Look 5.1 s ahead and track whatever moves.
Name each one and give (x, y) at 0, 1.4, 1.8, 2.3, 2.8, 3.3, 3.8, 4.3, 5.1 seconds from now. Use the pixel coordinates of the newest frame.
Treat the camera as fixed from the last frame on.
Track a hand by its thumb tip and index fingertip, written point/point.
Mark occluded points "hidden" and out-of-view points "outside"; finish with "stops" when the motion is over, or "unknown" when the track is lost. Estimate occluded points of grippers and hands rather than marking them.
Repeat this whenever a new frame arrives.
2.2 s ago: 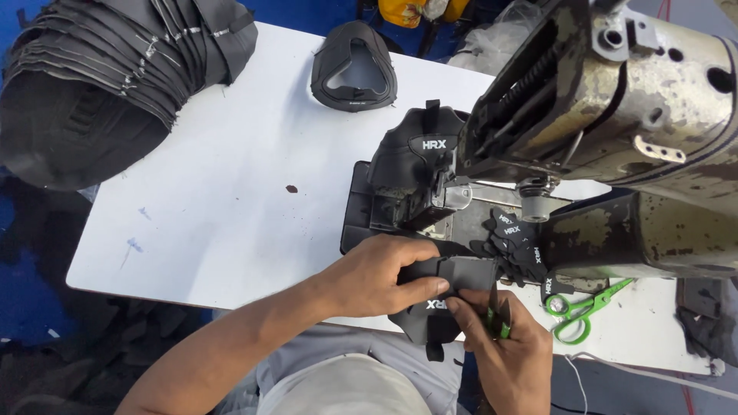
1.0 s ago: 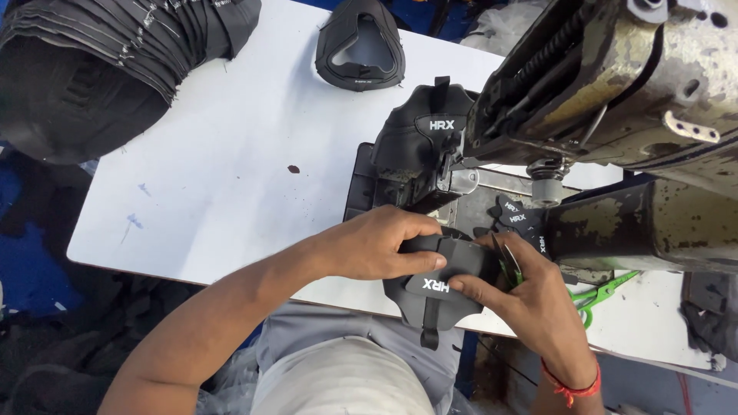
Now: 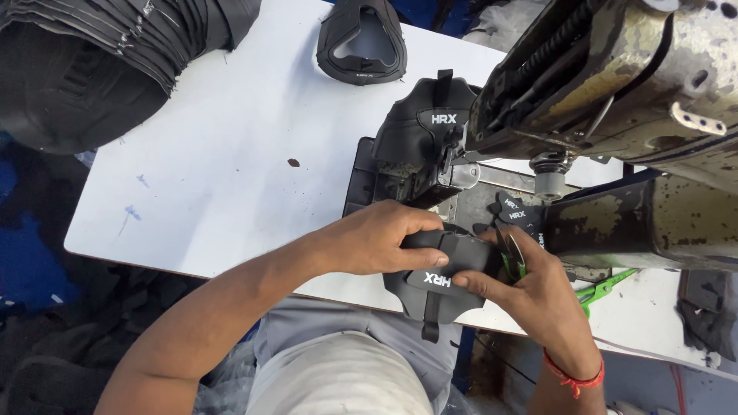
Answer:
black shoe upper with HRX logo: (437, 279) (432, 276) (428, 277) (431, 275) (436, 231) (437, 210) (444, 195) stops
green-handled thread snips: (512, 258) (509, 257) (502, 259) (507, 257) (505, 210) (505, 198) hidden hidden hidden
left hand: (444, 264)/(428, 252) (439, 261)/(422, 248) (430, 262)/(418, 254) (436, 252)/(421, 254) (437, 206)/(416, 213) (437, 185)/(424, 194) (437, 175)/(436, 177) (411, 177)/(401, 146) (435, 182)/(427, 149)
right hand: (457, 281)/(479, 247) (456, 278)/(482, 252) (449, 279)/(478, 253) (454, 278)/(482, 247) (459, 229)/(496, 189) (457, 211)/(476, 200) (459, 190)/(470, 173) (457, 188)/(472, 177) (473, 187)/(474, 189)

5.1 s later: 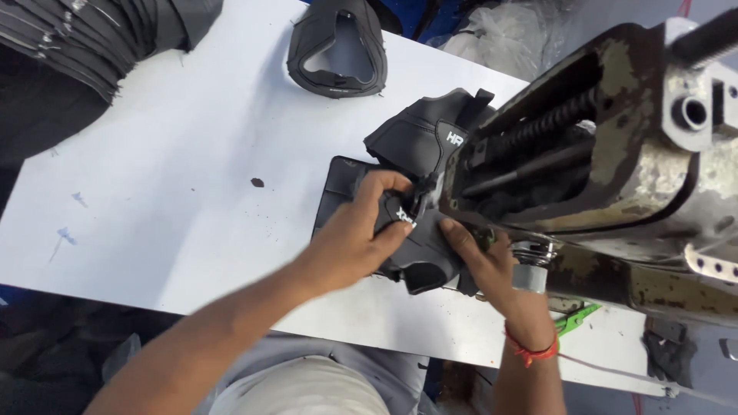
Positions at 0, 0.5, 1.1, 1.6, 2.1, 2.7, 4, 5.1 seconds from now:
black shoe upper with HRX logo: (417, 236) (408, 230) (413, 200) (396, 192) (404, 219) (383, 243) (383, 243) (401, 251)
black shoe upper with HRX logo: (424, 131) (424, 131) (424, 131) (424, 131) (424, 131) (350, 160) (304, 14) hidden
green-handled thread snips: hidden hidden hidden hidden hidden (462, 288) (420, 262) hidden
left hand: (406, 226)/(399, 185) (407, 209)/(421, 173) (411, 198)/(395, 166) (406, 215)/(395, 181) (391, 196)/(377, 189) (338, 199)/(301, 160) (282, 108)/(304, 72) (404, 251)/(387, 220)
right hand: (447, 226)/(449, 225) (444, 227)/(454, 221) (486, 228)/(486, 216) (505, 227)/(504, 220) (523, 232)/(519, 231) (434, 287)/(465, 264) (378, 250)/(424, 245) (482, 252)/(474, 234)

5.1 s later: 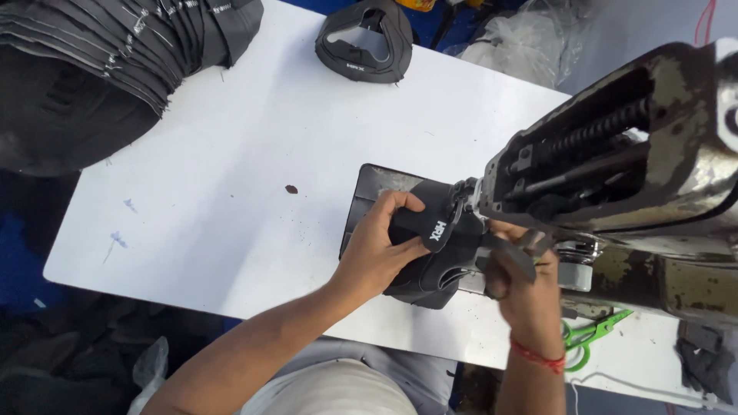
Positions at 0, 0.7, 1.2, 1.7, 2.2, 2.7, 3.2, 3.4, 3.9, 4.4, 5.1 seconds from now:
green-handled thread snips: hidden (511, 244) (513, 244) (512, 244) (509, 240) (537, 260) (524, 246) (520, 247) (522, 246) (528, 250) (528, 250)
right hand: (512, 245)/(504, 227) (457, 251)/(471, 252) (468, 242)/(479, 243) (468, 234)/(480, 238) (464, 232)/(471, 240) (510, 237)/(502, 234) (481, 238)/(479, 234) (476, 237)/(477, 234) (486, 233)/(482, 233) (482, 238)/(485, 232) (483, 237)/(486, 229)

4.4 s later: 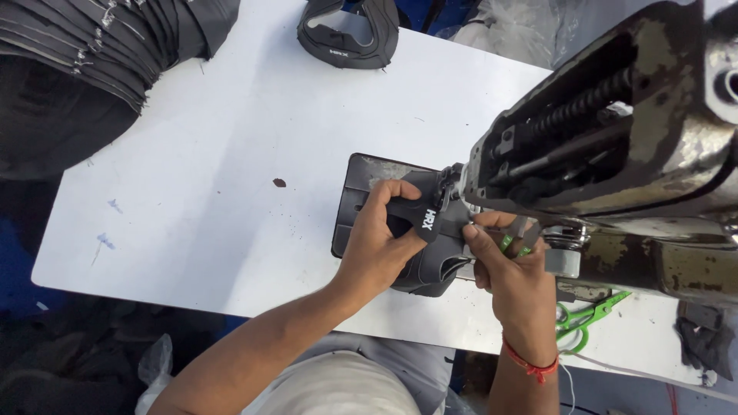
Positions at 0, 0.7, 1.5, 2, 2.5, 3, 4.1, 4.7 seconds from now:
black shoe upper with HRX logo: (428, 233) (426, 232) (428, 233) (419, 231) (420, 230) (423, 214) (424, 203) (422, 179)
green-handled thread snips: (518, 239) (518, 238) (506, 235) (501, 234) (501, 238) hidden (443, 292) (457, 248)
left hand: (434, 226)/(414, 197) (433, 228)/(415, 200) (434, 227)/(414, 200) (406, 203)/(419, 208) (427, 225)/(404, 236) (430, 208)/(416, 212) (426, 216)/(422, 180) (432, 192)/(424, 149)
right hand: (471, 229)/(474, 222) (472, 228)/(475, 219) (458, 231)/(468, 211) (454, 226)/(466, 206) (453, 227)/(464, 210) (462, 212)/(458, 216) (441, 279)/(439, 237) (452, 241)/(453, 199)

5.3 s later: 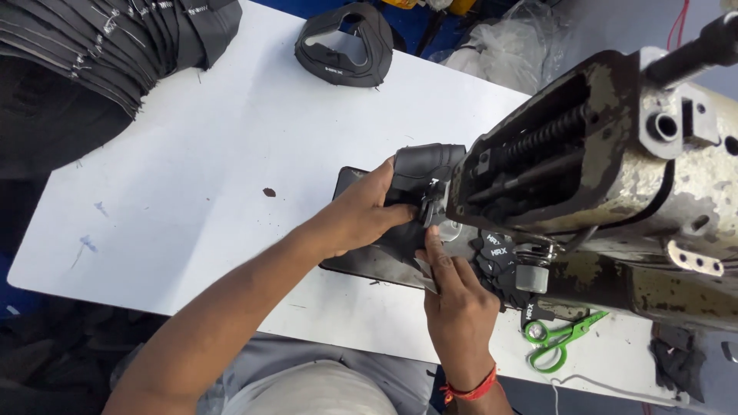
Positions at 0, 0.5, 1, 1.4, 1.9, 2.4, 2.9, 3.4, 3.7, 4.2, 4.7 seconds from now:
black shoe upper with HRX logo: (415, 201) (415, 201) (422, 203) (411, 212) (400, 235) (409, 228) (418, 221) (417, 207) (420, 198) (431, 185) (414, 178)
green-handled thread snips: (424, 274) (418, 279) (422, 288) hidden hidden hidden hidden hidden hidden hidden (410, 330)
left hand: (414, 214)/(419, 168) (414, 200)/(432, 181) (423, 199)/(441, 181) (390, 208)/(373, 244) (401, 209)/(400, 165) (407, 233)/(411, 195) (414, 237)/(414, 188) (427, 197)/(443, 178) (441, 189)/(467, 172) (457, 166)/(479, 133) (406, 120)/(424, 132)
right hand: (434, 271)/(432, 226) (423, 270)/(429, 227) (412, 260)/(432, 234) (460, 269)/(468, 247) (442, 269)/(437, 240) (462, 258)/(445, 224) (467, 248)/(450, 217) (471, 258)/(459, 226) (472, 260)/(464, 222) (417, 316)/(416, 295) (409, 334)/(405, 307)

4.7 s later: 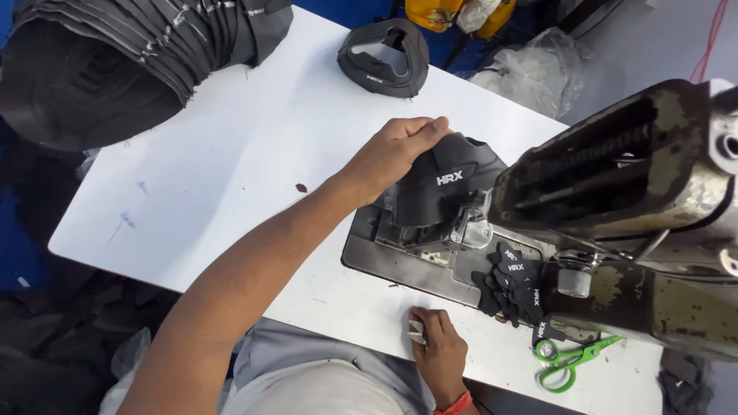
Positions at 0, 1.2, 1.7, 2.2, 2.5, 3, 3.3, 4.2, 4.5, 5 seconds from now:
green-handled thread snips: (417, 332) (396, 339) (421, 319) (471, 312) (504, 307) (566, 299) (538, 314) (540, 366) (534, 350) (495, 397)
stack of black shoe uppers: (133, 60) (162, 42) (132, 80) (95, 125) (134, 123) (123, 118) stops
black shoe upper with pull loop: hidden hidden hidden hidden (96, 204) (30, 252) (218, 299) (430, 352) (441, 342) (455, 335)
small black HRX patch: hidden hidden hidden hidden hidden hidden (510, 295) (500, 350) (495, 337) (443, 356)
left hand: (444, 124)/(455, 138) outside unknown
right hand: (417, 336)/(415, 308) (404, 335)/(406, 324) (420, 321)/(421, 303) (491, 266)/(500, 256) (502, 267)/(512, 269) (552, 276)/(544, 273) (517, 296)/(522, 290) (503, 362)/(502, 357) (509, 346)/(509, 339) (461, 370)/(465, 356)

